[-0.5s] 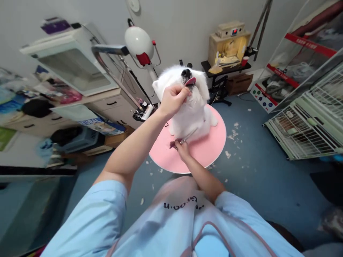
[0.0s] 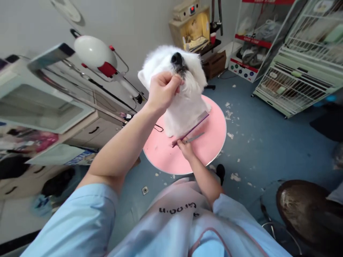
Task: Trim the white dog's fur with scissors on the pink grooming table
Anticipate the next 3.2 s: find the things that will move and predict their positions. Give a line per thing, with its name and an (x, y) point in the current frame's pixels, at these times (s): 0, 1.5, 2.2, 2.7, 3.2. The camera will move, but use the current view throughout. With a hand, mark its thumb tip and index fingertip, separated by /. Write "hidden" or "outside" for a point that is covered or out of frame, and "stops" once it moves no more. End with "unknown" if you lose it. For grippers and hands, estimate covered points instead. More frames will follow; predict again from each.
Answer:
fluffy white dog: (180, 93) (187, 90) (173, 107) (184, 96) (166, 119)
grooming scissors and purple comb: (190, 134) (199, 133) (217, 151) stops
left hand: (181, 74)/(176, 83) (175, 83)/(170, 98) (142, 121)/(137, 133) (161, 88)/(161, 103) (134, 134)/(141, 147)
right hand: (179, 140)/(181, 143) (184, 137)/(185, 141) (207, 158)/(206, 161) (204, 168)/(203, 169) (227, 147)/(224, 148)

